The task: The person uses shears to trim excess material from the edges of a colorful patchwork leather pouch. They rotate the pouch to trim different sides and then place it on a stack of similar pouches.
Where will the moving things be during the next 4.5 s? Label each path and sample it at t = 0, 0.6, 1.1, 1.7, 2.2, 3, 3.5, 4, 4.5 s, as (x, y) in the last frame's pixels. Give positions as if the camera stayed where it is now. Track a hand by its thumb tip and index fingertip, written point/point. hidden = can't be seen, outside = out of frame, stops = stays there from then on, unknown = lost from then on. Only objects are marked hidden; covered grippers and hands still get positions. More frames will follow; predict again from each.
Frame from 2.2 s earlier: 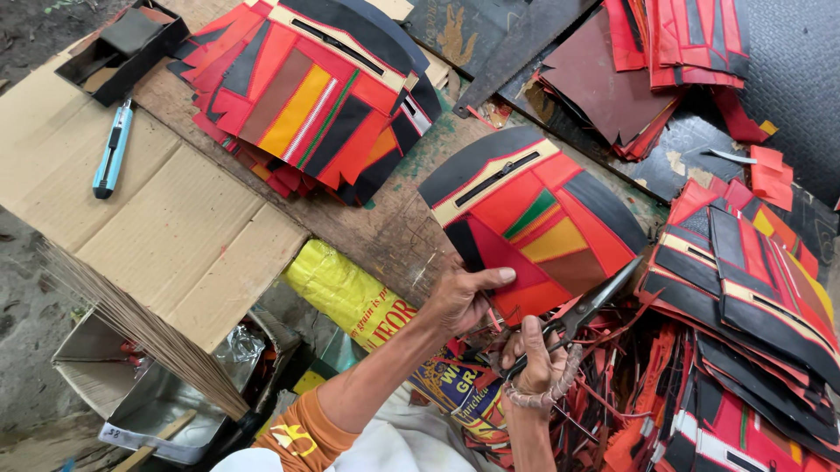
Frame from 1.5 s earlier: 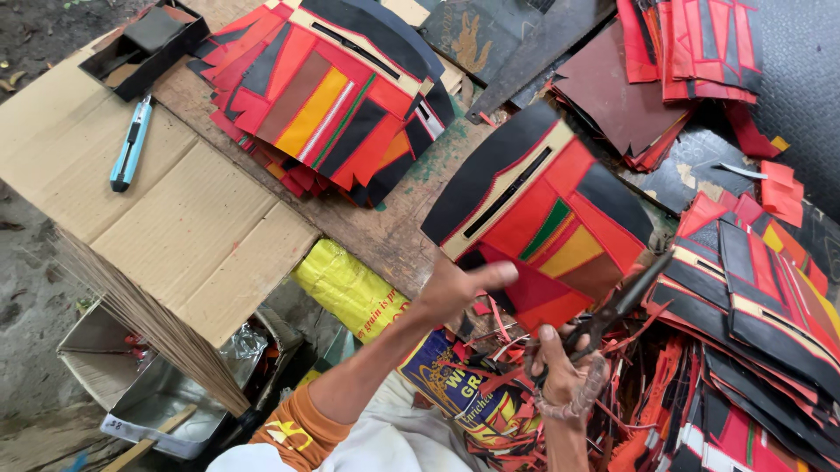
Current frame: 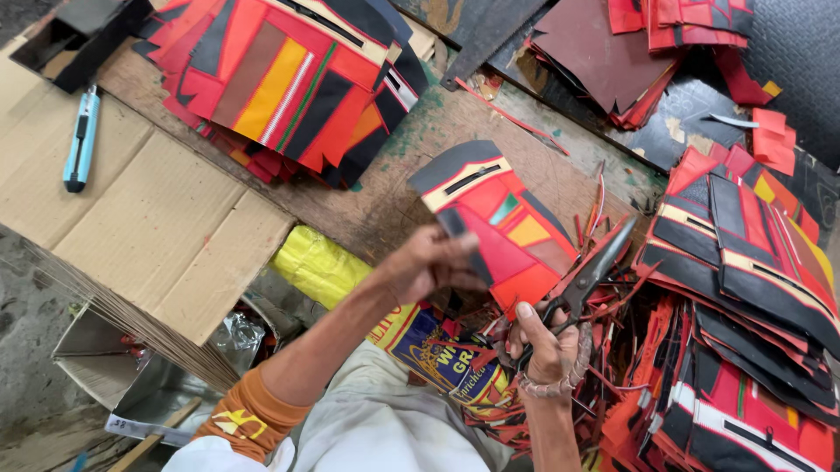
patchwork leather pouch panel: (499, 226) (505, 184) (518, 191) (516, 189) (520, 191) (516, 190) (521, 191) stops
large metal shears: (574, 295) (536, 350) (533, 330) (533, 324) (533, 323) (533, 326) (537, 323) (539, 324) (546, 324)
left hand: (470, 237)/(490, 223) (516, 222)/(521, 202) (539, 236)/(539, 214) (545, 237)/(543, 212) (546, 238)/(544, 212) (545, 239)/(543, 213) (550, 239)/(552, 214) (551, 242)/(551, 217) (553, 254)/(546, 228)
right hand: (524, 306)/(533, 310) (504, 376)/(493, 381) (503, 352)/(490, 346) (504, 335)/(498, 342) (506, 334)/(498, 348) (502, 337)/(500, 347) (507, 333)/(499, 349) (510, 333)/(499, 349) (517, 335)/(506, 339)

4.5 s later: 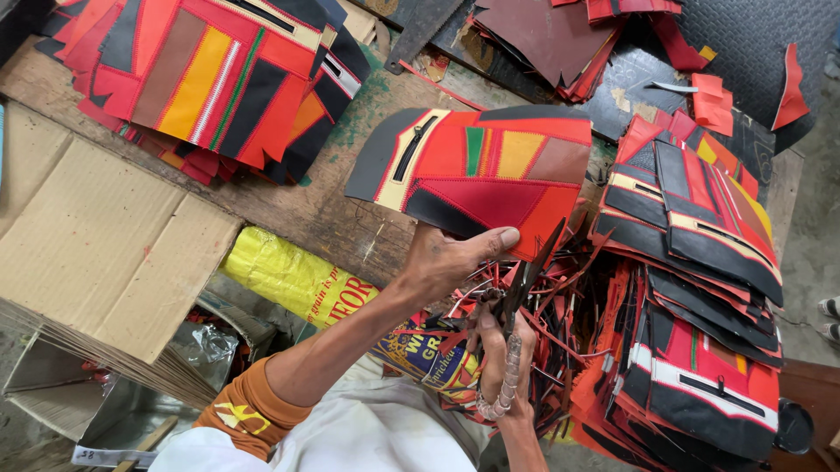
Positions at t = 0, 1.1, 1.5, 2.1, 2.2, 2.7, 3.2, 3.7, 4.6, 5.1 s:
patchwork leather pouch panel: (478, 170) (479, 171) (484, 171) (489, 173) (490, 174) (484, 172) (484, 177) (482, 178) (459, 178) (457, 176)
large metal shears: (513, 302) (515, 305) (514, 307) (514, 310) (512, 310) (506, 314) (506, 320) (507, 320) (481, 336) (476, 335)
left hand: (511, 232)/(504, 207) (508, 232)/(506, 202) (509, 234)/(506, 203) (509, 232)/(509, 195) (508, 232)/(507, 193) (504, 223)/(502, 184) (504, 221)/(503, 186) (503, 217)/(505, 197) (491, 445)/(472, 320) (479, 453)/(449, 321)
right hand: (486, 315)/(476, 321) (488, 338)/(481, 341) (491, 341)/(483, 343) (490, 342)/(482, 345) (490, 342)/(483, 346) (486, 345)/(480, 351) (488, 350)/(477, 357) (491, 350)/(482, 363) (464, 356)/(463, 377) (460, 353)/(456, 374)

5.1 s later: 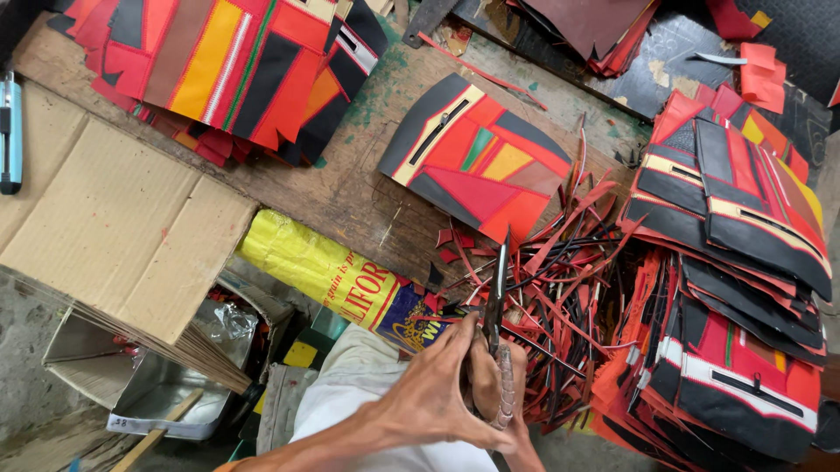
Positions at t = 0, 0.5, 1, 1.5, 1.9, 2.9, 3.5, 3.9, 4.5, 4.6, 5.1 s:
patchwork leather pouch panel: (478, 157) (496, 170) (484, 162) (484, 166) (483, 169) (484, 171) (482, 178) (483, 180) (482, 184) stops
large metal shears: (493, 321) (499, 363) (493, 345) (464, 324) (463, 317) (468, 317) (471, 316) (471, 317) (477, 320) (478, 322) (484, 321)
left hand: (495, 440)/(466, 307) (479, 200)/(488, 193) (453, 219)/(464, 190) (448, 236)/(458, 220) (454, 239)/(460, 224) (455, 245)/(467, 224) (464, 255)/(461, 251) (464, 256)/(463, 251) (471, 261)/(472, 258) (476, 265)/(478, 263) (483, 267)/(488, 263)
right hand: (477, 339)/(472, 359) (481, 385)/(483, 409) (465, 369)/(467, 393) (450, 349)/(443, 358) (446, 335)/(443, 347) (451, 342)/(445, 352) (456, 342)/(449, 350) (458, 346)/(452, 354) (458, 352)/(452, 362) (462, 349)/(456, 359) (467, 350)/(458, 358)

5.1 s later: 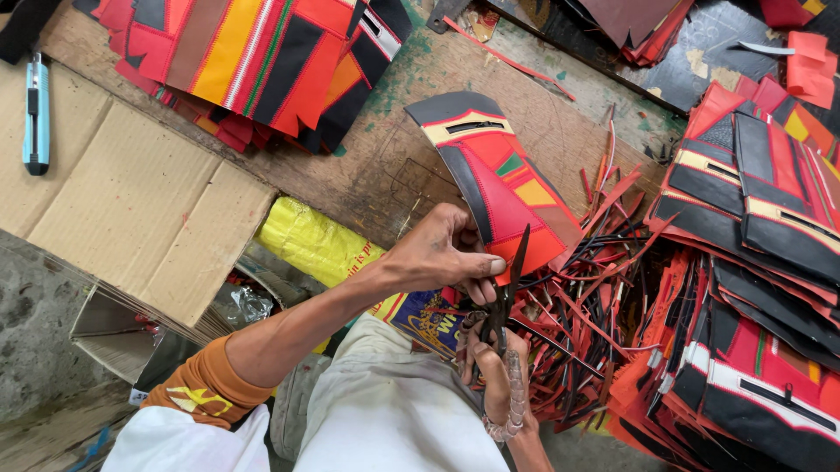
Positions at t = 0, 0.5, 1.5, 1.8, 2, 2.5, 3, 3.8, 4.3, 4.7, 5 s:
patchwork leather pouch panel: (499, 181) (504, 185) (506, 184) (505, 183) (504, 184) (505, 172) (501, 167) (498, 162) (495, 163) (498, 167) (518, 204)
large metal shears: (499, 316) (498, 320) (501, 313) (501, 313) (501, 315) (503, 327) (502, 326) (499, 326) (494, 325) (540, 343) (614, 302)
left hand: (501, 262)/(506, 258) (503, 267)/(506, 263) (506, 262)/(510, 231) (507, 262)/(512, 229) (509, 262)/(513, 228) (509, 247)/(512, 218) (507, 245)/(506, 219) (507, 241)/(507, 213) (502, 241)/(495, 236) (486, 213)/(490, 210) (456, 207)/(477, 169)
right hand: (480, 345)/(471, 352) (476, 344)/(467, 356) (481, 337)/(472, 346) (480, 340)/(473, 348) (480, 339)/(473, 348) (481, 351)/(474, 360) (477, 337)/(473, 361) (464, 342)/(468, 367) (466, 340)/(460, 367) (503, 353)/(495, 379) (612, 314)/(560, 333)

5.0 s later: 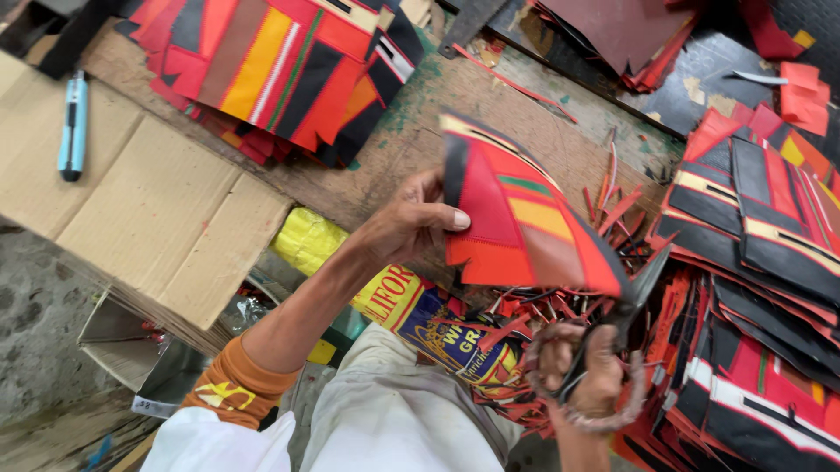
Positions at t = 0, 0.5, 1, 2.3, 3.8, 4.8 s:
patchwork leather pouch panel: (522, 220) (535, 209) (511, 171) (509, 168) (515, 176) (517, 177)
large metal shears: (617, 319) (637, 273) (580, 339) (526, 326) (533, 323) (534, 325)
left hand: (462, 221)/(483, 186) (460, 233)/(491, 217) (514, 224)/(516, 195) (536, 228)/(530, 215) (540, 243)/(531, 218) (540, 247)/(538, 214)
right hand: (615, 331)/(563, 349) (570, 282)/(585, 287) (536, 342)/(525, 364) (503, 332)/(497, 341) (510, 336)/(501, 347) (513, 348)/(504, 350)

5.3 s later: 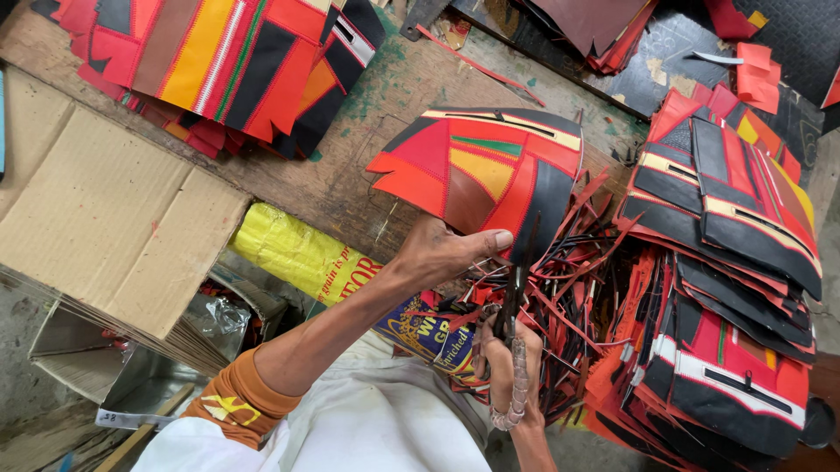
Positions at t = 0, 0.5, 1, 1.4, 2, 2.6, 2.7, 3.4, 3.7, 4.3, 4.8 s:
patchwork leather pouch panel: (486, 170) (493, 168) (492, 168) (484, 163) (484, 163) (465, 161) (462, 156) (458, 163) (494, 182) (493, 186) (490, 193)
large metal shears: (509, 313) (511, 311) (508, 313) (501, 324) (505, 324) (487, 326) (481, 328) (478, 338) (485, 368) (454, 340) (444, 327)
left hand: (507, 240)/(507, 216) (506, 239)/(506, 209) (502, 238)/(502, 209) (502, 226)/(502, 206) (503, 224)/(505, 196) (492, 400)/(477, 292) (500, 456)/(455, 321) (465, 214)/(471, 198) (463, 195)/(470, 193) (441, 246)/(454, 213) (441, 253)/(447, 229)
right hand: (488, 334)/(480, 340) (492, 341)/(484, 346) (489, 343)/(484, 349) (484, 350)/(476, 357) (487, 355)/(478, 365) (468, 340)/(464, 365) (461, 345)/(461, 357) (459, 363)/(457, 391) (450, 388)/(450, 415) (433, 365)/(435, 382) (420, 340)/(425, 357)

